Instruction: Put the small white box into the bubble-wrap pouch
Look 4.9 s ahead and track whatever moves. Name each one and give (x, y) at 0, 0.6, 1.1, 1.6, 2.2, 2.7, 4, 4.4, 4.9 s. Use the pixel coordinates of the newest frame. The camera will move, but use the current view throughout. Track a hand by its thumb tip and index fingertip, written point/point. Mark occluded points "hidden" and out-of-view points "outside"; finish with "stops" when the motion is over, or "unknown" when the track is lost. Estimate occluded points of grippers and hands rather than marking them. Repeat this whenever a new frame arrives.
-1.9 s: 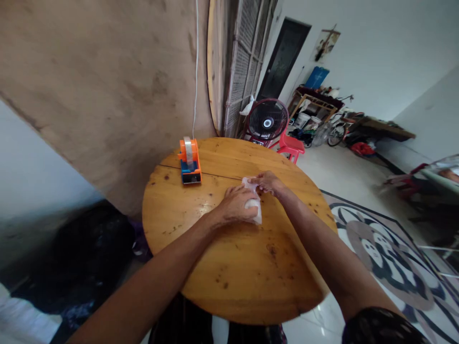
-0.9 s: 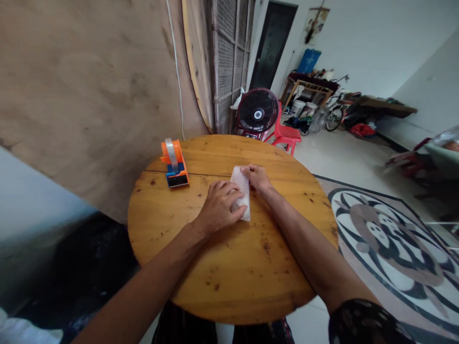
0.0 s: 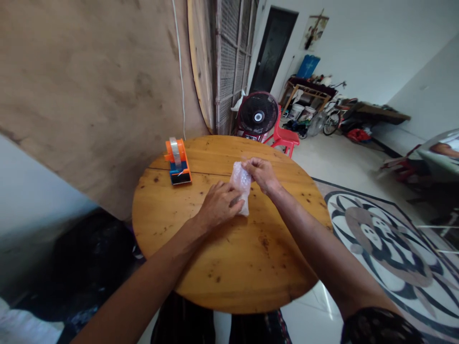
small white box: (241, 199) (237, 202) (235, 206) (231, 206) (235, 205) (232, 201) (233, 203) (232, 204) (234, 200)
bubble-wrap pouch: (241, 187) (236, 196) (234, 202) (231, 203) (234, 203) (232, 196) stops
left hand: (241, 201)/(244, 197) (237, 198)/(226, 197) (233, 200)/(224, 203) (226, 222)/(232, 184) (234, 211)/(238, 194) (231, 204)/(235, 188) (232, 203)/(232, 196) (232, 203)/(231, 197) (238, 212)/(238, 197)
right hand: (241, 163)/(247, 170) (240, 183)/(244, 190) (239, 194)/(244, 201) (239, 205)/(235, 206) (242, 200)/(239, 201) (241, 196)/(237, 191) (234, 195)/(234, 193) (237, 212)/(230, 194) (237, 210)/(233, 194)

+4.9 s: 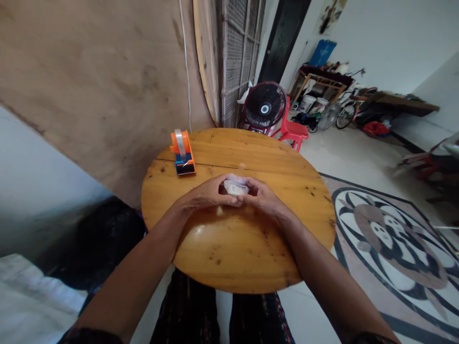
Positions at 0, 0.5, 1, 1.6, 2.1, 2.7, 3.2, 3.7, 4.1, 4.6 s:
left hand: (239, 200)/(240, 187) (236, 196)/(242, 184) (235, 193)/(239, 183) (238, 191)/(237, 189) (237, 191)/(238, 188) (238, 192)/(240, 187) (238, 190)/(240, 187) (234, 190)/(239, 186) (228, 192)/(237, 185) (228, 188)/(236, 180)
right hand: (238, 199)/(235, 184) (240, 191)/(238, 182) (237, 198)/(236, 185) (239, 194)/(235, 192) (238, 193)/(237, 189) (240, 187)/(238, 184) (240, 186)/(236, 188) (239, 187)/(234, 189) (239, 190)/(233, 189) (241, 191)/(233, 182)

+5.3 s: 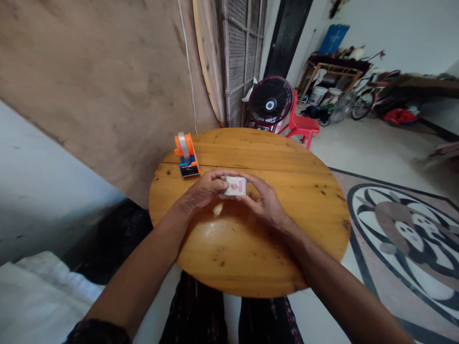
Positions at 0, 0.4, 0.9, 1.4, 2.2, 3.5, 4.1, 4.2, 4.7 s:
small white box: (235, 186) (237, 187) (241, 192) stops
bubble-wrap pouch: (235, 187) (236, 188) (240, 193) (241, 193) (242, 191) (244, 192) (241, 193) (240, 193) (244, 192)
left hand: (229, 186)/(237, 176) (231, 185)/(236, 171) (228, 187)/(233, 178) (234, 200)/(241, 185) (235, 198)/(239, 175) (236, 196)/(238, 176) (236, 195)/(241, 189) (236, 195)/(241, 187) (238, 200)/(239, 180)
right hand: (238, 197)/(238, 175) (238, 199)/(244, 168) (243, 202)/(244, 180) (248, 201)/(246, 192) (247, 197)/(244, 183) (248, 201)/(247, 181) (244, 199)/(243, 187) (245, 199)/(243, 185) (248, 202)/(248, 181)

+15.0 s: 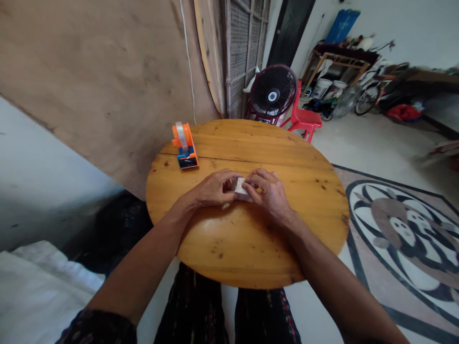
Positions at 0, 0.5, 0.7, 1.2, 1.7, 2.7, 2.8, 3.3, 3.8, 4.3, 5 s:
left hand: (237, 196)/(242, 183) (235, 196)/(244, 182) (234, 196)/(243, 181) (235, 195)/(244, 182) (235, 196)/(243, 180) (242, 193)/(242, 174) (242, 193)/(243, 174) (240, 196)/(244, 172) (237, 198)/(245, 170) (237, 203)/(245, 174) (239, 205)/(244, 187)
right hand: (245, 184)/(244, 185) (248, 180)/(247, 184) (250, 179)/(248, 183) (245, 186)/(247, 183) (248, 181)/(246, 183) (250, 180)/(249, 185) (251, 180)/(250, 184) (257, 174)/(257, 180) (260, 170)/(260, 175) (269, 163)/(268, 167) (275, 160)/(273, 167)

